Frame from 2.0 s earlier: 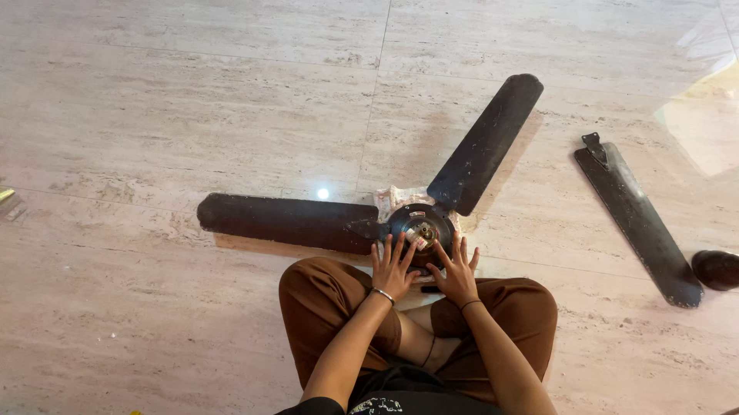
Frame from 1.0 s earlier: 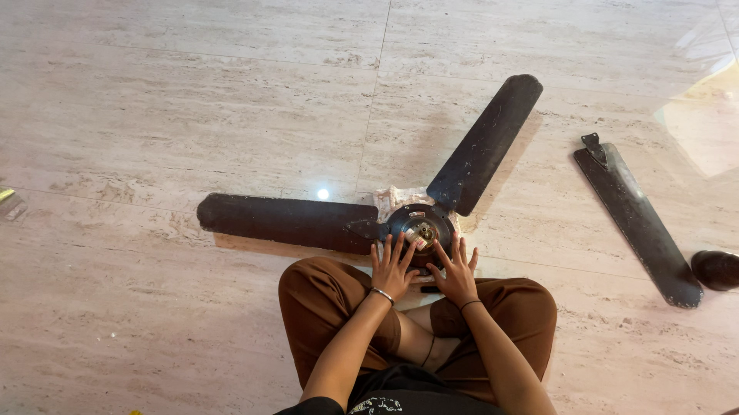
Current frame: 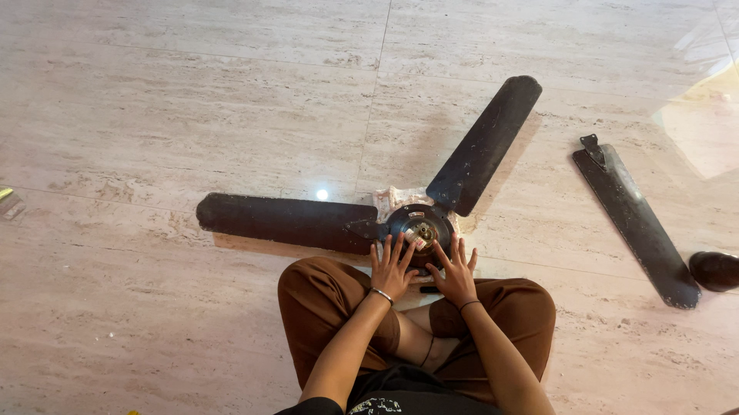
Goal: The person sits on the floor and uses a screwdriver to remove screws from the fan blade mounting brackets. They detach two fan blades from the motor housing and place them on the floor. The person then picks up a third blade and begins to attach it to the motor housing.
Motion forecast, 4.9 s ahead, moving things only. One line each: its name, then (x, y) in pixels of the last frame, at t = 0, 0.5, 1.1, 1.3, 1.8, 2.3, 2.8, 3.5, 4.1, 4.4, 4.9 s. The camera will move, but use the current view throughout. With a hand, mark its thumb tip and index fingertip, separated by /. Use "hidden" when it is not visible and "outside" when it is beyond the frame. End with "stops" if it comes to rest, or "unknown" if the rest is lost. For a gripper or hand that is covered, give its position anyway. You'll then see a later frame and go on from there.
black ceiling fan with two blades: (418, 234) (418, 234) (418, 234) (418, 234) (421, 221) (433, 197) (453, 203) (453, 203) (453, 203) (457, 264) (440, 256)
white foam packing block: (417, 229) (417, 229) (417, 229) (417, 230) (421, 227) (432, 216) (439, 232) stops
black-handled screwdriver: (431, 289) (431, 289) (431, 289) (431, 289) (431, 289) (431, 289) (435, 280) (446, 247) (449, 279) (449, 279) (462, 270)
left hand: (417, 272)/(414, 242) (416, 272)/(414, 243) (417, 268)/(412, 242) (388, 254)/(381, 246) (392, 263)/(387, 264) (408, 256)/(406, 257) (413, 284)/(413, 278) (420, 278)/(418, 277) (390, 259)/(389, 258) (363, 259)/(367, 258) (361, 257)/(363, 259)
right hand: (427, 267)/(435, 240) (427, 267)/(435, 241) (429, 267)/(435, 243) (446, 253)/(448, 252) (447, 255)/(464, 235) (437, 262)/(441, 259) (433, 279)/(432, 271) (453, 249)/(460, 241) (458, 274)/(461, 268) (459, 275)/(464, 269) (463, 272)/(473, 257)

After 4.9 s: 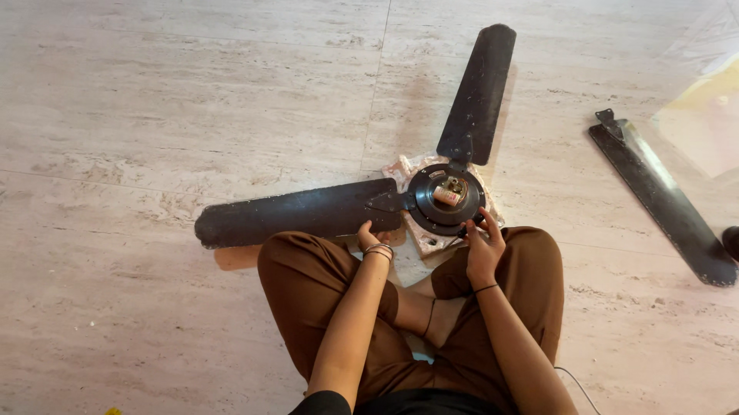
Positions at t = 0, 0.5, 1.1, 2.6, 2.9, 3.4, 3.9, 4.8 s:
black ceiling fan with two blades: (446, 197) (442, 182) (443, 179) (449, 178) stops
black-handled screwdriver: (468, 229) (450, 184) (433, 182) (428, 175) (429, 177) (438, 179) (434, 180) (433, 183)
left hand: (367, 220)/(369, 225) (379, 225)/(379, 232) (379, 223)/(379, 226) (393, 226)/(388, 230) (400, 205)/(397, 209) (435, 180)/(439, 171) (435, 178)/(427, 174) (441, 163)/(428, 177)
right hand: (469, 224)/(479, 210) (456, 189)/(456, 172) (441, 179)/(437, 166) (435, 174)/(431, 155) (433, 175)/(435, 152) (440, 180)/(437, 178) (436, 183)/(435, 181) (435, 183)/(432, 182)

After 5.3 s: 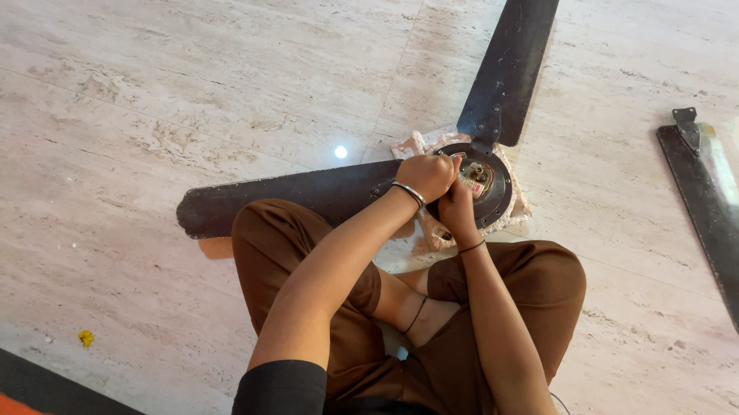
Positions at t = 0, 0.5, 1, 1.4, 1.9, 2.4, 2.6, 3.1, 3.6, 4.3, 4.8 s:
black-handled screwdriver: (446, 183) (444, 187) (445, 174) (433, 175) (418, 167) (437, 178) (433, 174) (427, 163) (430, 164) (430, 163) (435, 168)
left hand: (460, 160)/(439, 175) (459, 164)/(440, 171) (459, 139)/(459, 159) (440, 140)/(443, 163) (423, 138)/(424, 168) (437, 146)/(444, 161) (432, 139)/(441, 158) (434, 132)/(435, 157) (441, 136)/(442, 159) (435, 134)/(439, 156) (460, 152)/(444, 161)
right hand: (443, 186)/(438, 177) (441, 186)/(441, 186) (436, 193)/(436, 195) (445, 192)/(445, 181) (463, 178)/(465, 172) (461, 182)/(462, 176) (461, 183)/(461, 177) (469, 185)/(471, 179) (466, 187)/(467, 181) (541, 189)/(544, 187) (518, 197)/(519, 197)

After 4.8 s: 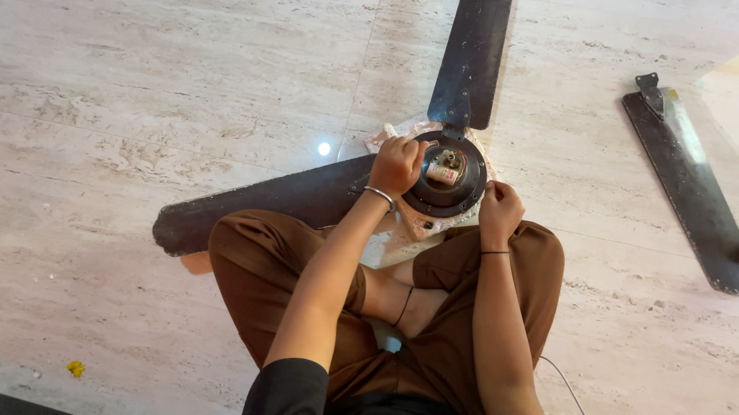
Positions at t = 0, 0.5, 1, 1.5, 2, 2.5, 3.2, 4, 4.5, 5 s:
black-handled screwdriver: (405, 164) (420, 174) (421, 172) (422, 163) (420, 162) (417, 164) (392, 170) (400, 171) stops
left hand: (427, 145)/(414, 156) (411, 187)/(407, 187) (421, 174)/(420, 175) (419, 169)/(419, 170) (421, 167)/(419, 163) (422, 166)/(418, 154) (409, 176)/(394, 166) (400, 175)/(403, 157) stops
right hand: (491, 184)/(493, 183) (480, 187)/(481, 187) (438, 193)/(438, 187) (405, 189)/(407, 179) (373, 181)/(375, 176) (390, 172)/(393, 169) (412, 189)/(408, 162) (415, 177)/(406, 159) (414, 174)/(408, 159) (418, 180)/(408, 166)

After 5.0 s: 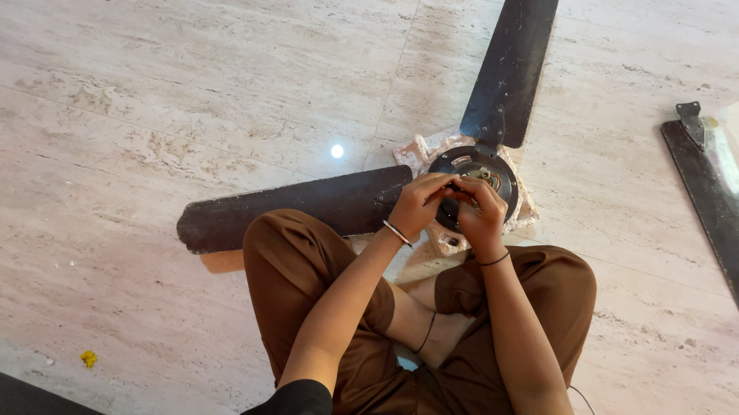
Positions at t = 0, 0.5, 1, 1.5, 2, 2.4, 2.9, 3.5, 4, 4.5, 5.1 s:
left hand: (444, 191)/(455, 173) (438, 189)/(450, 181) (439, 179)/(444, 172) (405, 176)/(409, 178) (424, 184)/(424, 182) (444, 200)/(445, 187) (439, 196)/(445, 188) (442, 198)/(443, 189) (448, 195)/(452, 178) (449, 193)/(459, 172) (460, 182)/(471, 172)
right hand: (467, 195)/(458, 180) (459, 201)/(451, 189) (457, 190)/(460, 176) (474, 185)/(478, 173) (471, 188)/(471, 178) (464, 194)/(460, 183) (458, 195)/(458, 184) (450, 184)/(459, 178) (464, 186)/(462, 174) (455, 183)/(465, 178) (486, 183)/(487, 178)

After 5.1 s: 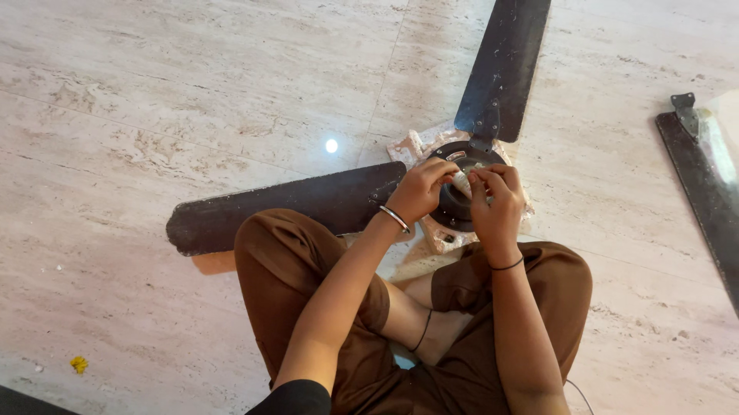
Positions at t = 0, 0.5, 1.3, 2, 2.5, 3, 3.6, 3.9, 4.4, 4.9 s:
black-handled screwdriver: (446, 180) (450, 184) (447, 181) (442, 180) (445, 182) (445, 179) (453, 180) (462, 181) stops
left hand: (448, 177)/(458, 166) (444, 194)/(442, 193) (447, 180)/(445, 185) (443, 175)/(443, 176) (443, 172)/(445, 174) (445, 172)/(444, 174) (461, 179)/(457, 177) (468, 188)/(467, 183) (466, 188)/(465, 184) (465, 182)/(465, 182)
right hand: (473, 178)/(474, 172) (498, 174)/(496, 171) (512, 174)/(511, 172) (445, 203)/(442, 188) (433, 201)/(435, 191) (434, 196)/(433, 189) (447, 192)/(448, 195) (454, 193)/(453, 194) stops

